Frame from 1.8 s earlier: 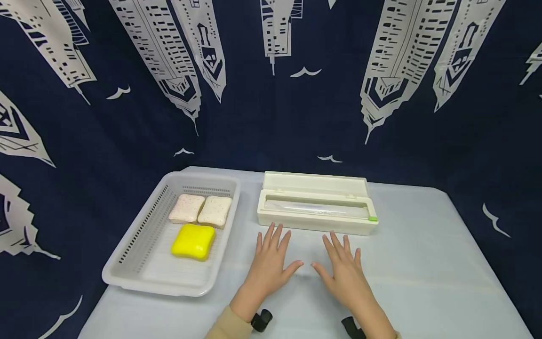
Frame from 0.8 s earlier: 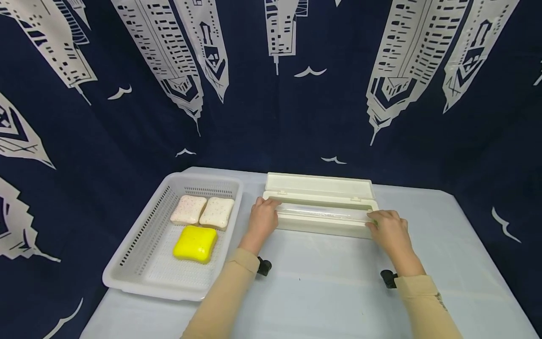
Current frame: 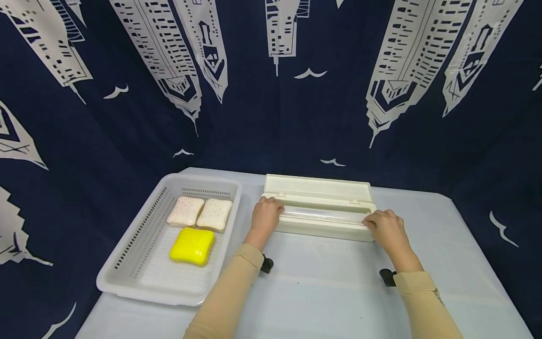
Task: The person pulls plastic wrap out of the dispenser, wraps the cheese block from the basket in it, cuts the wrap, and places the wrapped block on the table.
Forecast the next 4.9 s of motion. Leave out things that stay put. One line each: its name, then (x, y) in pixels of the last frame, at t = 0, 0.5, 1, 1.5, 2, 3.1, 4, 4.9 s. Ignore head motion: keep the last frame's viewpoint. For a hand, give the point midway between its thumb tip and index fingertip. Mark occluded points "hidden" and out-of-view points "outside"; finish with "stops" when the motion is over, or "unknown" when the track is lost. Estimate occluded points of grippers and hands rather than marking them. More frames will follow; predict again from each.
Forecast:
clear plastic wrap sheet: (323, 215) (323, 214) (325, 212) (326, 205) (328, 194) (336, 168) (338, 165) (330, 257)
left hand: (288, 209) (287, 204) (290, 202) (288, 188) (288, 172) (288, 127) (286, 121) (263, 281)
right hand: (371, 222) (372, 215) (372, 212) (378, 199) (387, 182) (418, 131) (444, 132) (430, 312)

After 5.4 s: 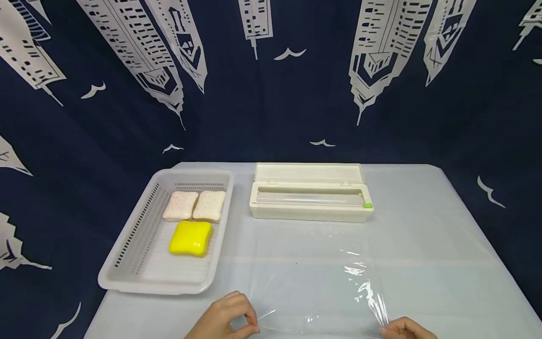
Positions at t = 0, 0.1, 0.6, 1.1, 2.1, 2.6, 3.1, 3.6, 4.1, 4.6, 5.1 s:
yellow cheese block: (191, 238) (191, 238) (191, 238) (191, 238) (191, 238) (187, 237) (188, 235) (180, 214) (244, 241) (306, 265) (311, 271)
left hand: (263, 328) (263, 330) (263, 330) (262, 328) (183, 216) (191, 233) (191, 232) (180, 215) (243, 239) (306, 263) (311, 268)
right hand: (389, 331) (386, 332) (379, 326) (377, 330) unknown

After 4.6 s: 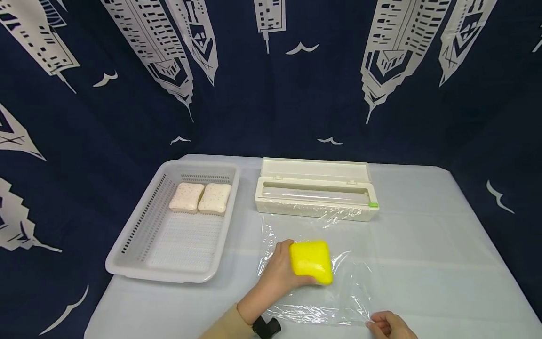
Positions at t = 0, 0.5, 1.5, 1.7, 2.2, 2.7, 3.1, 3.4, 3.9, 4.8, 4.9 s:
clear plastic wrap sheet: (315, 264) (315, 264) (315, 264) (315, 263) (316, 262) (315, 251) stops
left hand: (310, 260) (315, 265) (279, 305) (271, 312) (269, 298) (271, 276) (271, 269) (271, 268) (270, 268) (301, 279) (300, 279)
right hand: (376, 322) (376, 323) (375, 321) (372, 324) (382, 322) (382, 282) (379, 272) (374, 276) (374, 277) (341, 284) (340, 283)

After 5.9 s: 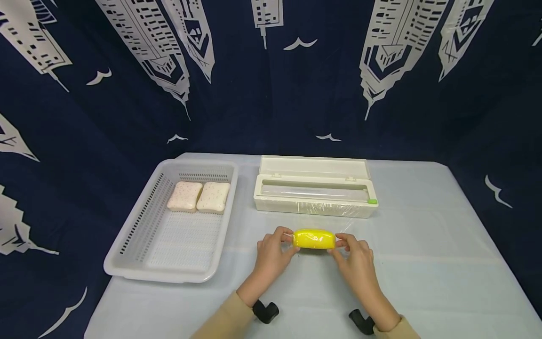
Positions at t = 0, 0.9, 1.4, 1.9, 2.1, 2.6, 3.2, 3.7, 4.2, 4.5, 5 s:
yellow cheese block: (314, 239) (311, 220) stops
green slide cutter: (373, 201) (373, 201) (373, 201) (373, 201) (373, 201) (372, 201) (370, 202) (348, 200) (289, 195) (268, 194) (259, 194)
left hand: (302, 241) (300, 212) (291, 200) (343, 193) (360, 201) (374, 202) (373, 201) (349, 202) (294, 196) (275, 194) (262, 195)
right hand: (339, 244) (334, 215) (356, 208) (365, 199) (363, 200) (368, 201) (372, 202) (365, 200) stops

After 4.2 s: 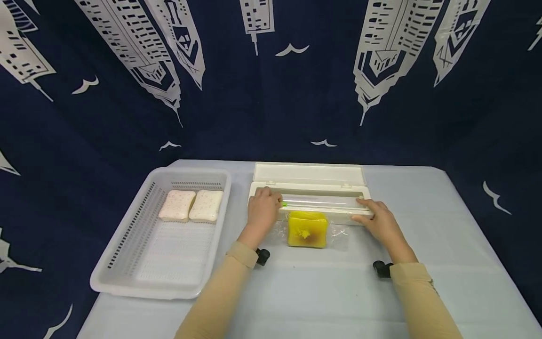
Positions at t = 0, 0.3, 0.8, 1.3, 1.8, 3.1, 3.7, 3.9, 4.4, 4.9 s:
yellow cheese block: (307, 229) (307, 229) (307, 229) (307, 229) (307, 229) (307, 229) (308, 229) (309, 230) (308, 230) (308, 251)
clear plastic wrap sheet: (307, 231) (307, 231) (307, 231) (307, 231) (307, 231) (309, 230) (308, 229) (309, 230) (308, 230) (308, 252)
green slide cutter: (283, 203) (262, 202) (253, 203) stops
left hand: (288, 203) (269, 202) (256, 203) (260, 205) (269, 213) (294, 215) (296, 215) (294, 220) (296, 227) (295, 244)
right hand: (361, 207) (362, 207) (362, 207) (363, 209) (359, 223) (330, 216) (329, 218) (333, 223) (332, 228) (333, 246)

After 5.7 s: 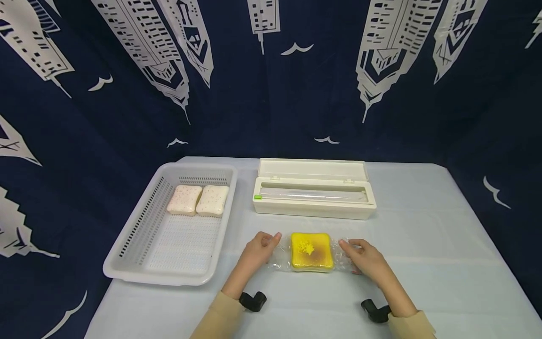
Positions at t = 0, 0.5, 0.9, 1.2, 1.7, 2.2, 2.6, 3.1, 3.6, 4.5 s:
left hand: (284, 238) (288, 245) (290, 242) (287, 239) (307, 242) (329, 266) (330, 265) (295, 235) (304, 238) (305, 240)
right hand: (349, 241) (346, 248) (344, 246) (344, 247) (341, 247) (339, 247) (339, 247) (340, 245) (346, 243) (311, 264)

